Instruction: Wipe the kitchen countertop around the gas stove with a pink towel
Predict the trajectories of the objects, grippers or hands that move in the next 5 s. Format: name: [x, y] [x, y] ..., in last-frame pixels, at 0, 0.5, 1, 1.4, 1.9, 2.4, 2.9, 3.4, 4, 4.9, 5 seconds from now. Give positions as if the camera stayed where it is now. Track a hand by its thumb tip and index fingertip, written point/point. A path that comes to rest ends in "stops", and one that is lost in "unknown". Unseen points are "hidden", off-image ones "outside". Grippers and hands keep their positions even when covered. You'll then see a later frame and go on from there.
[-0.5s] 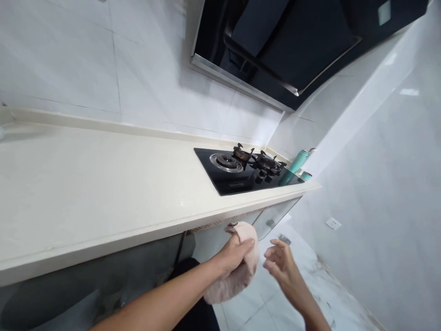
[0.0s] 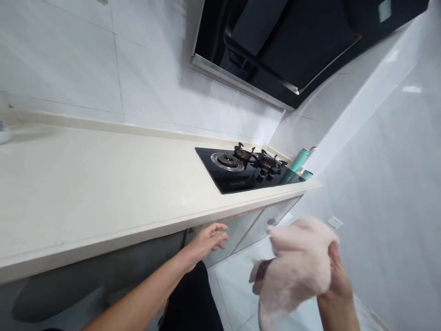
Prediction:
pink towel: [240, 266] [243, 270] [246, 276] [205, 247] [196, 239] [185, 216] [217, 210] [246, 181] [188, 187] [203, 168] [200, 160]
left hand: [229, 232]/[228, 231] [239, 254]/[237, 229] [253, 244]/[252, 241] [233, 208]/[224, 213] [167, 190]/[164, 197] [188, 176]/[202, 187] [219, 196]/[222, 194] [144, 183]/[146, 184] [152, 190]/[154, 196] [157, 201]/[155, 209] [156, 201]/[152, 209]

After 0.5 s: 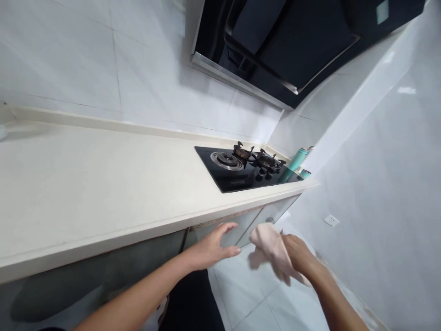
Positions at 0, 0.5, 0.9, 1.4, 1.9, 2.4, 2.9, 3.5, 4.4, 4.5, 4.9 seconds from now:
pink towel: [245, 268] [249, 273] [208, 244] [199, 237] [190, 214] [219, 208] [247, 180] [189, 185] [204, 166] [201, 159] [194, 151]
left hand: [241, 251]/[238, 227] [255, 242]/[254, 239] [237, 206]/[228, 211] [172, 188]/[168, 195] [192, 174]/[205, 185] [223, 195]/[225, 192] [146, 181]/[148, 182] [154, 188]/[156, 194] [159, 199]/[157, 207] [159, 199]/[155, 207] [160, 198]/[150, 204]

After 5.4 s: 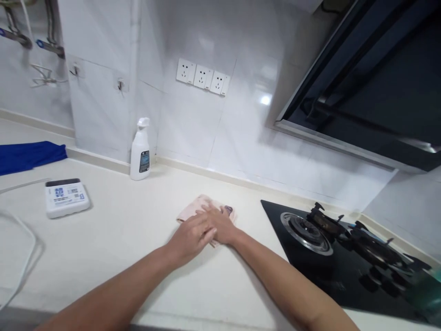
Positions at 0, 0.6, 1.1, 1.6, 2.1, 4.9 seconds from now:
pink towel: [205, 211] [280, 298] [264, 253] [220, 200] hidden [267, 275]
left hand: [214, 228]/[213, 234] [214, 235]/[209, 245] [226, 253]/[228, 253] [229, 246]/[224, 245] [203, 214]/[208, 214] [292, 301]/[275, 254]
right hand: [202, 223]/[200, 209] [278, 319]/[267, 287] [257, 256]/[254, 239] [207, 194]/[215, 189] unknown

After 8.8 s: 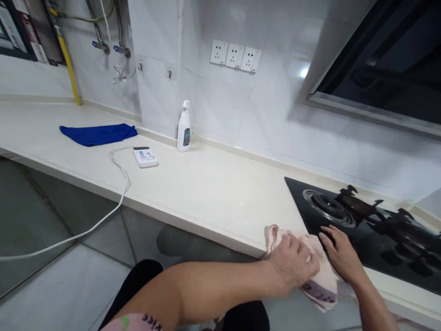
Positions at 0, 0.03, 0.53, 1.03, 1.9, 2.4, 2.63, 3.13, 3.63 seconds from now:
pink towel: [309, 267] [312, 267] [286, 253] [291, 253] [363, 272] [337, 246] [323, 236] [304, 223] [290, 213]
left hand: [305, 264]/[312, 254] [308, 265]/[315, 255] [238, 224]/[238, 211] [220, 212]/[219, 202] [222, 210]/[220, 203] [222, 212]/[221, 203] stops
right hand: [323, 235]/[322, 231] [327, 235]/[325, 231] [253, 254]/[257, 226] [280, 272]/[283, 246] [360, 256]/[364, 261] [343, 232]/[349, 225] unknown

